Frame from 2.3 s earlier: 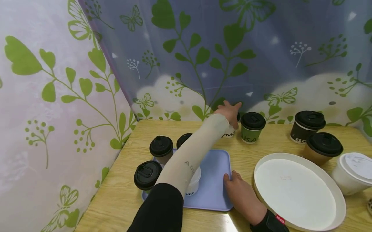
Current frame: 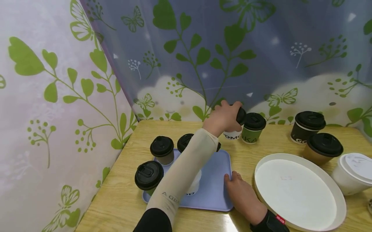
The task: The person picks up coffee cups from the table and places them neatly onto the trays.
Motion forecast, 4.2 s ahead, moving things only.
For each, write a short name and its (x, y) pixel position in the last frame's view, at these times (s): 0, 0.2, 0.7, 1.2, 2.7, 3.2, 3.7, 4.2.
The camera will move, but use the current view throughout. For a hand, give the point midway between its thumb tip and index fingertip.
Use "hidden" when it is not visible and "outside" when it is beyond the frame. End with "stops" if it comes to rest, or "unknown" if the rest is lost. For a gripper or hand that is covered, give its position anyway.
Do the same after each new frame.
white paper cup with black lid: (234, 122) (239, 124) (242, 130) (238, 134) (227, 143) (225, 144) (223, 145) (221, 146)
left hand: (238, 116) (242, 117) (247, 125) (242, 127) (229, 135) (228, 137) (226, 137) (224, 137)

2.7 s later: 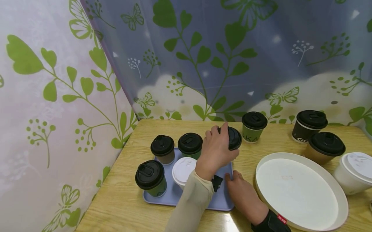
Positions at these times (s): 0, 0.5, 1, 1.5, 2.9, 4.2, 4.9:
white paper cup with black lid: (228, 142) (226, 144) (224, 144) (221, 145) stops
left hand: (230, 135) (229, 137) (226, 136) (225, 136) (225, 139) (226, 138) (246, 134)

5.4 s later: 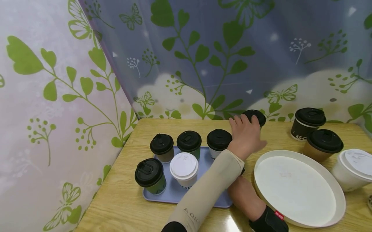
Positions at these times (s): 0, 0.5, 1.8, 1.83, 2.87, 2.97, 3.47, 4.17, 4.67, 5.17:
green paper cup with black lid: (253, 124) (253, 124) (253, 124) (253, 124) (257, 129) (253, 131) (222, 149) (215, 170) stops
left hand: (257, 129) (259, 124) (259, 120) (259, 120) (261, 124) (258, 127) (227, 141) (218, 159) (215, 167) (216, 168)

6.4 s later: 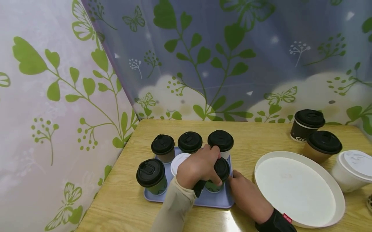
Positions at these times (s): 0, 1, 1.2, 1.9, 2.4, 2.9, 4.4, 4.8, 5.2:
white paper cup with white lid: (352, 171) (352, 171) (352, 171) (352, 171) (352, 171) (348, 168) (344, 163) (346, 158) (343, 154)
left hand: (218, 169) (234, 160) (246, 159) (264, 170) (257, 171) stops
right hand: (227, 179) (246, 178) (261, 177) (319, 155) (337, 148) (336, 154) (340, 152) (345, 146) (342, 143)

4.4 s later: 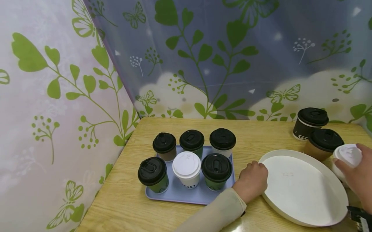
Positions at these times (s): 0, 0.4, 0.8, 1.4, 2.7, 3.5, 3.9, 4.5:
white paper cup with white lid: (348, 162) (351, 157) (348, 153) (333, 154) (306, 158) (305, 160) (302, 159) (300, 156)
right hand: (344, 151) (348, 144) (346, 142) (329, 143) (298, 149) (297, 151) (295, 150) (293, 146)

